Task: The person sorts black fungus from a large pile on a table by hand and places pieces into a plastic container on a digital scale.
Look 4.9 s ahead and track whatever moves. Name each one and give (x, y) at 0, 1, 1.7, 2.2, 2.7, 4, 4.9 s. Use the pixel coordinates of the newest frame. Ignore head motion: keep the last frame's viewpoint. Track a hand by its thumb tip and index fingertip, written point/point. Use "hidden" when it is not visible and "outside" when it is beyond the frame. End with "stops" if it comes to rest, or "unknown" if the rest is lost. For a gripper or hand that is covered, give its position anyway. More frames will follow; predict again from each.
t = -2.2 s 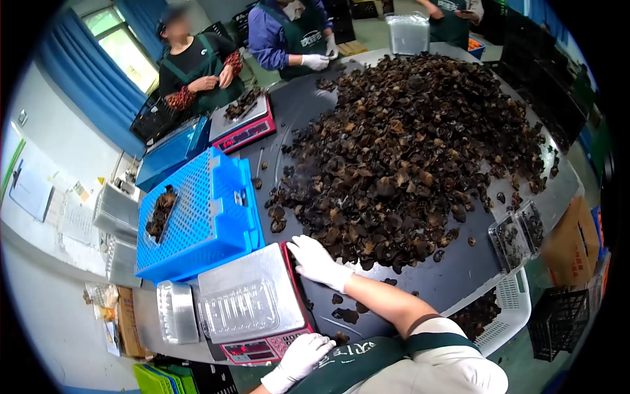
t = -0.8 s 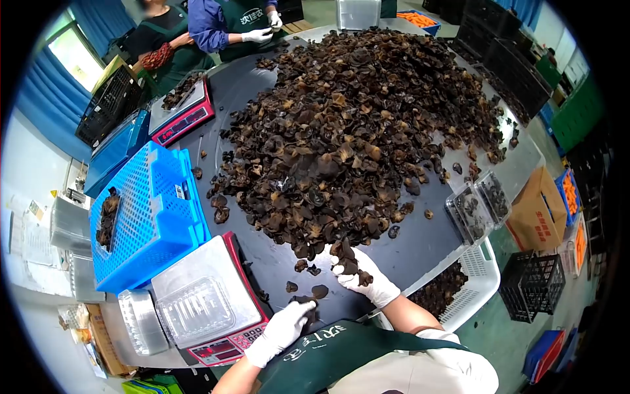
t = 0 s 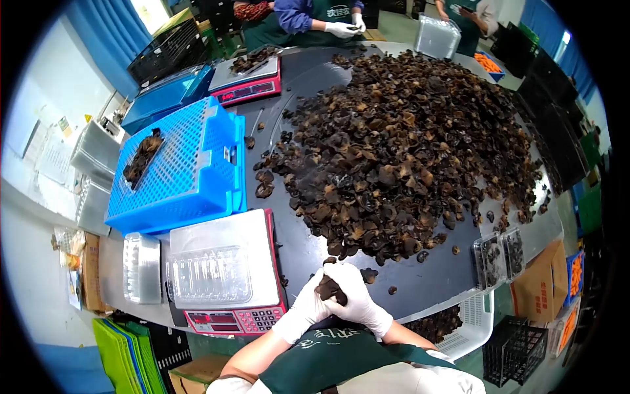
handful of black fungus: (331, 290) (209, 270) stops
handful of black fungus: hidden hidden (393, 260) (391, 264) hidden (376, 275) (339, 288)
left hand: (318, 270)/(335, 270) (218, 274)/(202, 256) (329, 305)/(327, 273) (322, 287)/(320, 280) (346, 275)/(349, 265) (337, 287)/(340, 278) (335, 281)/(340, 274)
right hand: (326, 299)/(327, 270) (334, 268)/(329, 256) (396, 258)/(391, 252) (404, 260)/(394, 253) (332, 322)/(333, 313) (382, 267)/(372, 266) (362, 291)/(354, 261)

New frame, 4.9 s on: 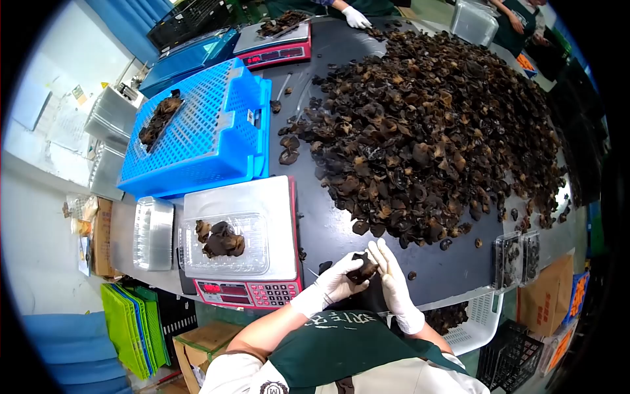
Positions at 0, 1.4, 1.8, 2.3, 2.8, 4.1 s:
handful of black fungus: (361, 268) (202, 244) (202, 244) (202, 244) (202, 244) hidden
small clump of black fungus: hidden hidden hidden hidden (354, 292) (190, 238)
left hand: (357, 260)/(363, 253) (328, 283)/(328, 277) (331, 269)/(329, 264) (352, 272)/(351, 270) (353, 273)/(367, 283) (183, 247)/(179, 236)
right hand: (387, 275)/(379, 241) (376, 279)/(373, 276) (339, 307)/(341, 302) (350, 306)/(346, 303) (400, 281)/(400, 277) (394, 307)/(380, 303)

